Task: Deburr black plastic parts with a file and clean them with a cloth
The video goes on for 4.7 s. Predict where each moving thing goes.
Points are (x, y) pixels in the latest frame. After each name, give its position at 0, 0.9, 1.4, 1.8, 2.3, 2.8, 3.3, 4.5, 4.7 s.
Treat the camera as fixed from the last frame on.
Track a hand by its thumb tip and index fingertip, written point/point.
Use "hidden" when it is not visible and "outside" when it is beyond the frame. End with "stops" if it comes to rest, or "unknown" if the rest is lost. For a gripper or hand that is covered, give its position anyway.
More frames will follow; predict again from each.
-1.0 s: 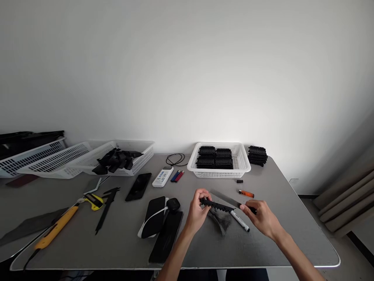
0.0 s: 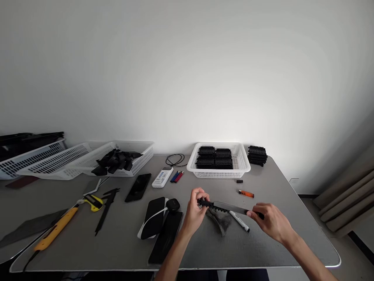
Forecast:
black ribbed plastic part: (214, 206) (222, 218) (210, 209) (210, 207) (217, 211) (217, 213) (213, 204) (207, 205) (209, 205)
file with black and yellow handle: (243, 211) (237, 203) (244, 207) (244, 214) (249, 220) stops
gray cloth: (221, 222) (221, 222) (221, 222) (221, 222) (221, 222) (221, 222) (221, 222) (231, 194) (225, 189)
left hand: (207, 204)/(204, 196) (218, 212)/(223, 218) (207, 206)/(206, 205) (207, 201)/(203, 197) (213, 209)/(207, 205) (207, 204)/(209, 196) (212, 206)/(212, 196) (195, 198)/(209, 195) (198, 197)/(210, 195)
right hand: (247, 212)/(258, 225) (229, 211)/(242, 213) (247, 213)/(244, 206) (249, 217)/(244, 213) (240, 206)/(233, 205) (230, 212)/(226, 205) (217, 218)/(213, 211) (233, 195)/(230, 184) (229, 197)/(226, 180)

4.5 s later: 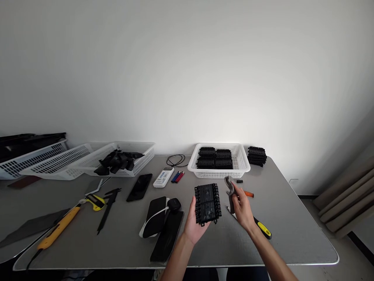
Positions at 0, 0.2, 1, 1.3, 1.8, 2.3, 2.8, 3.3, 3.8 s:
gray cloth: (231, 193) (225, 187) (224, 195) (224, 208) (219, 202) (222, 194) (221, 194) (216, 207) (223, 194)
left hand: (196, 197)/(210, 193) (199, 196)/(211, 193) (199, 195)/(211, 193) (196, 192)/(207, 191) (200, 194)/(210, 193) (204, 196)/(216, 194) (206, 197)/(216, 194) (201, 193)/(210, 192) (203, 197)/(213, 193)
right hand: (233, 194)/(230, 183) (229, 195)/(227, 179) (224, 209)/(214, 191) (229, 215)/(220, 203) (225, 217)/(216, 198) (228, 205)/(222, 186) (229, 204)/(221, 189) (221, 218)/(214, 203) (226, 205)/(219, 190)

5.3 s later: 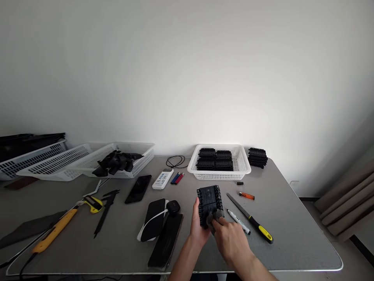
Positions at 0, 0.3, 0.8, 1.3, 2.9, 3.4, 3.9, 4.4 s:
black ribbed plastic part: (210, 205) (214, 210) (215, 206) (218, 209) (219, 206) (212, 208) (211, 212) (213, 215)
gray cloth: (214, 218) (225, 197) (219, 221) (221, 199) (210, 201) (221, 203) (233, 205) (231, 200)
left hand: (201, 199)/(213, 200) (205, 204)/(217, 201) (203, 199)/(215, 200) (208, 201)/(221, 200) (213, 206)/(220, 205) (208, 198)/(216, 197) (213, 203)/(210, 198) (217, 204)/(213, 198)
right hand: (221, 231)/(215, 229) (229, 207)/(219, 199) (228, 222)/(222, 229) (221, 216)/(212, 203) (219, 218)/(210, 197) (227, 215)/(218, 201) (234, 205)/(228, 196) (230, 209)/(223, 195)

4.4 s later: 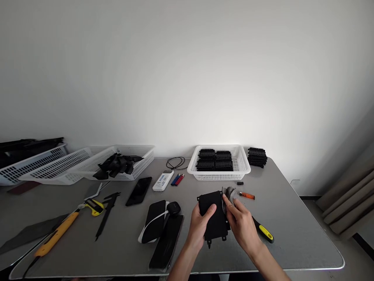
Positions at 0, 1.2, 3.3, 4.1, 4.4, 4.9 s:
black ribbed plastic part: (213, 215) (215, 214) (215, 215) (214, 208) (210, 202) (219, 198)
gray cloth: (231, 200) (228, 198) (223, 194) (219, 213) (215, 236) (233, 219)
left hand: (216, 204)/(213, 199) (216, 200)/(215, 196) (206, 199)/(211, 197) (196, 195)/(206, 191) (194, 191)/(196, 191) (219, 202)/(204, 190)
right hand: (229, 209)/(222, 195) (235, 205)/(228, 187) (226, 205)/(215, 189) (231, 228)/(212, 217) (222, 245)/(207, 245) (238, 210)/(236, 200)

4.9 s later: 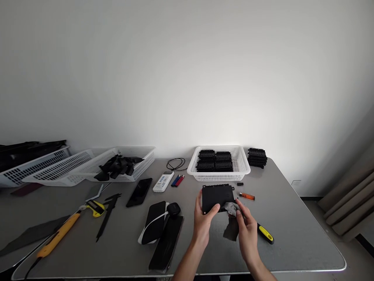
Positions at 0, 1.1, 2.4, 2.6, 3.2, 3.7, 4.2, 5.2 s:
black ribbed plastic part: (218, 198) (220, 216) (209, 210) (208, 207) (217, 214) (217, 202) (213, 198) (221, 197)
gray cloth: (231, 219) (233, 200) (226, 218) (230, 220) (224, 239) stops
white marker pen: (236, 225) (236, 225) (236, 225) (236, 225) (236, 225) (236, 225) (237, 217) (232, 206)
left hand: (218, 202)/(203, 190) (220, 206)/(218, 199) (211, 201)/(209, 192) (208, 203)/(205, 195) (212, 217)/(212, 222) (213, 207)/(215, 197) (210, 204)/(212, 195) (217, 203)/(217, 193)
right hand: (237, 210)/(235, 200) (231, 204)/(225, 193) (232, 223)/(222, 219) (235, 219)/(226, 219) (227, 208)/(220, 206) (231, 203)/(226, 202) (240, 220)/(236, 214) (227, 204)/(228, 211)

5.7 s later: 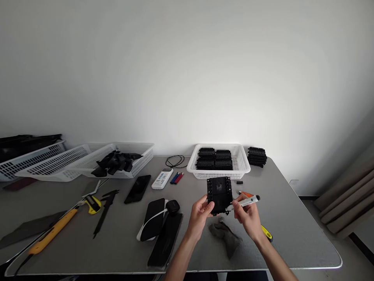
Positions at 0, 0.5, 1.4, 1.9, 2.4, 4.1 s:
black ribbed plastic part: (220, 195) (222, 198) (225, 202) (221, 199) (214, 197) (205, 165)
white marker pen: (244, 203) (240, 212) (240, 196) (246, 201) (241, 213) (241, 219)
left hand: (216, 202)/(218, 192) (218, 204)/(220, 194) (222, 207)/(223, 198) (217, 205)/(217, 197) (209, 200)/(205, 193) (203, 159)/(201, 157)
right hand: (233, 201)/(234, 209) (229, 208)/(226, 205) (231, 192)/(227, 188) (238, 198)/(233, 192) (245, 223)/(235, 210) (209, 156)/(212, 154)

